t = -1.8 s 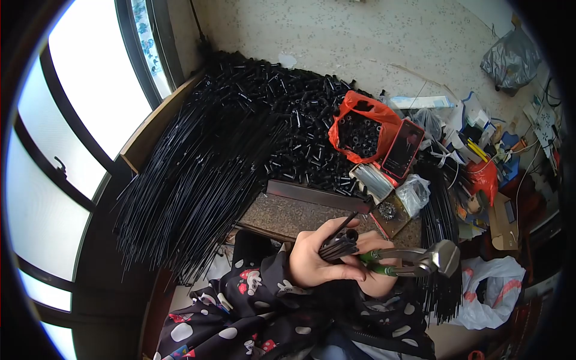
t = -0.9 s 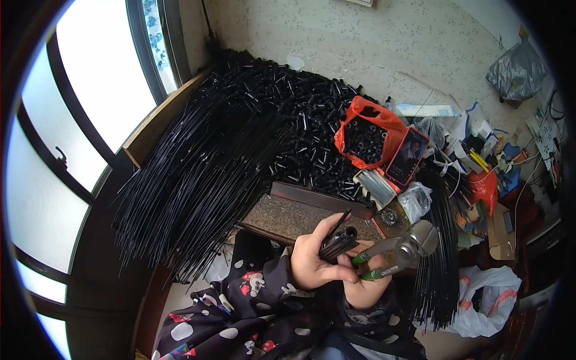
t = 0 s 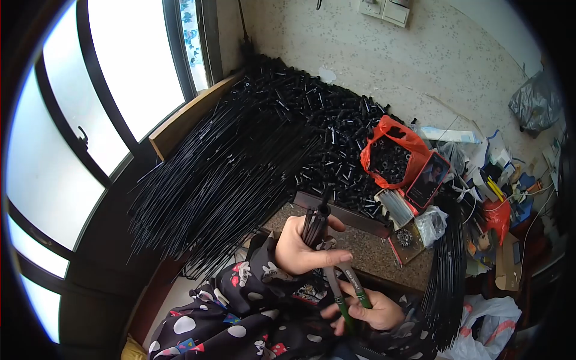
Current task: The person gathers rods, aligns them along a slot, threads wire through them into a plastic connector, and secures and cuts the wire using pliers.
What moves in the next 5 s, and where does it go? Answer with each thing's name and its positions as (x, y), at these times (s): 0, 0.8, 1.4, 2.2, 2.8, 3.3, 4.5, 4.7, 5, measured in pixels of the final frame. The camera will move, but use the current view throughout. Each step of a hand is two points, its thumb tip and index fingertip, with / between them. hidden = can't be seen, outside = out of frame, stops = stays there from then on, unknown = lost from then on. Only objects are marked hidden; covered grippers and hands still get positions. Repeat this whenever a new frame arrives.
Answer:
green-handled pliers: (345, 283) (340, 275) (383, 252) stops
bundle of black rods: (315, 227) (308, 229) (286, 242) (372, 287) (367, 267) (386, 230) (347, 280) stops
left hand: (347, 260)/(341, 232) (347, 252)/(339, 232) (313, 255)/(304, 251) (311, 285)/(311, 287) (375, 266)/(368, 261) (382, 162)/(386, 158) (357, 250)/(369, 240) (358, 260)/(369, 251) (357, 263)/(369, 256)
right hand: (350, 303)/(336, 288) (335, 297)/(340, 276) (377, 268)/(392, 265) (446, 290)/(435, 276) (389, 262)/(390, 257) (403, 223)/(402, 219) (368, 271)/(370, 262) (366, 270)/(370, 260) (371, 271)/(375, 259)

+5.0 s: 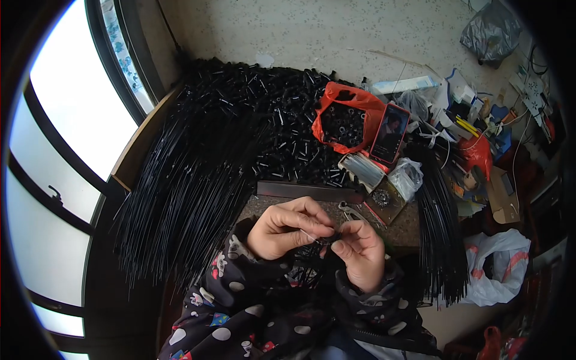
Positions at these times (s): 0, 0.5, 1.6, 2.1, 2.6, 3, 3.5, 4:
green-handled pliers: (356, 218) (356, 218) (356, 218) (356, 218) (364, 221) (336, 246) (318, 272) (320, 266)
bundle of black rods: (311, 261) (334, 235) (315, 265) (299, 251) (291, 239) (272, 230) (268, 239) (279, 231)
black plastic ring connector: (328, 238) (344, 221) (316, 254) (301, 236) (292, 229) (288, 226) (284, 222) (278, 217)
left hand: (315, 240)/(325, 231) (322, 224)/(321, 218) (315, 267)/(327, 257) (297, 242)/(315, 238) (310, 238)/(311, 237) (267, 196)/(298, 193) (273, 210)/(297, 199) (302, 218)/(308, 200)
right hand: (336, 245)/(338, 231) (347, 229)/(346, 212) (314, 263)/(325, 229) (322, 248)/(329, 228) (367, 244)/(370, 233) (351, 281)/(354, 269) (341, 292)/(333, 277) (335, 309)/(314, 293)

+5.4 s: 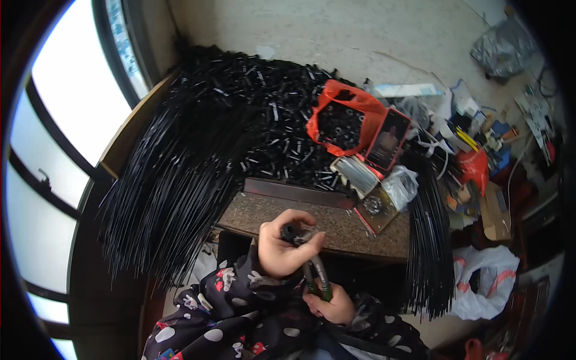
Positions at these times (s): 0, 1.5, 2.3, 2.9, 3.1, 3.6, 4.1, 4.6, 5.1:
green-handled pliers: (314, 268) (404, 181) (354, 208) (355, 204) (365, 188) (394, 218) (389, 244) (378, 274) (304, 273)
bundle of black rods: (289, 242) (292, 257) (295, 248) (291, 251) (290, 251) (317, 258) (301, 262) (294, 266) (255, 242)
black plastic ring connector: (288, 232) (294, 249) (295, 241) (292, 243) (291, 244) (319, 248) (302, 252) (296, 256) (253, 230)
left hand: (326, 240)/(318, 221) (328, 260)/(325, 236) (329, 250)/(325, 232) unknown
right hand: (306, 297)/(302, 294) (389, 201)/(397, 196) (372, 216)/(375, 208) (372, 214)/(374, 207) (377, 209)/(382, 202) (344, 247)/(353, 238) (316, 261)/(333, 250) (317, 251)/(333, 247) (308, 297)/(296, 283)

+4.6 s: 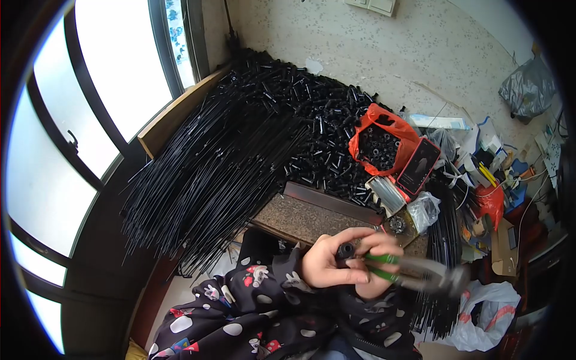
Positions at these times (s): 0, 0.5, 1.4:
green-handled pliers: (411, 272) (342, 270) (341, 258)
bundle of black rods: (342, 259) (313, 234) (303, 232)
black plastic ring connector: (346, 250) (312, 223) (302, 224)
left hand: (367, 271)/(369, 220) (343, 246)/(342, 217) (331, 228)/(330, 208)
right hand: (366, 246)/(379, 245) (345, 291)/(333, 280) (339, 279)/(340, 257)

